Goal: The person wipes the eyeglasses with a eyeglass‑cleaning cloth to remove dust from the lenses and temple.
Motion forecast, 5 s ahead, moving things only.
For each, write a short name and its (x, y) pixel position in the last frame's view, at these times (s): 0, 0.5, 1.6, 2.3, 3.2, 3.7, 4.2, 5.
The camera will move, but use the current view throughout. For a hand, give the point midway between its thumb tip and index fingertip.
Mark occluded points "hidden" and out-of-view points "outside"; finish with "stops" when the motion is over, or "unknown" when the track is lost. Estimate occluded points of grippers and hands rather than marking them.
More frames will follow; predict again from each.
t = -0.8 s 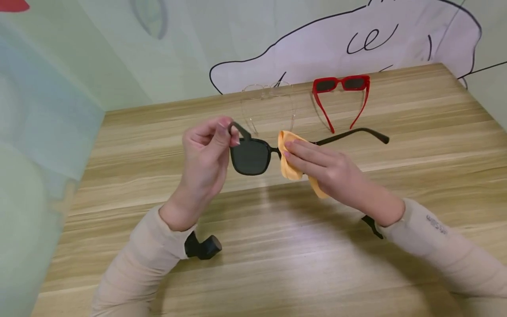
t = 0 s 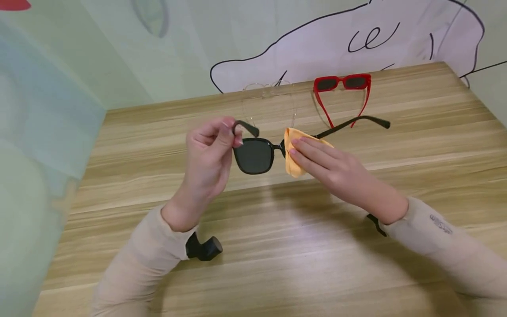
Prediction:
black sunglasses: (276, 147) (272, 154) (272, 148) (271, 148) (278, 160) (270, 155) (275, 151) (277, 154)
orange cleaning cloth: (294, 154) (294, 173) (297, 155) (296, 150) (289, 155) (296, 164) (294, 152) (294, 156)
left hand: (222, 126) (209, 119) (214, 123) (213, 124) (224, 132) (212, 126) (215, 125) (223, 130)
right hand: (290, 157) (287, 169) (293, 154) (291, 153) (284, 157) (286, 162) (289, 154) (288, 158)

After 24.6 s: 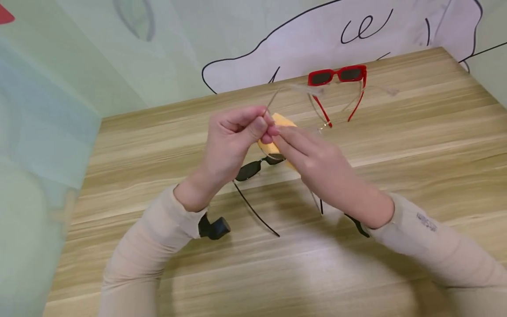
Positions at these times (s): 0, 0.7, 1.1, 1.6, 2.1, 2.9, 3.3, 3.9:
orange cleaning cloth: (281, 134) (275, 140) (267, 155) (271, 150) (285, 152) (304, 135) (300, 127) (297, 128)
gold wire-frame eyeglasses: (294, 133) (292, 135) (297, 139) (294, 146) (288, 138) (280, 135) (279, 132) (283, 139)
left hand: (259, 121) (256, 118) (264, 127) (253, 114) (241, 115) (233, 110) (233, 110) (228, 116)
right hand: (270, 144) (273, 147) (268, 150) (271, 154) (286, 151) (302, 148) (295, 145) (293, 146)

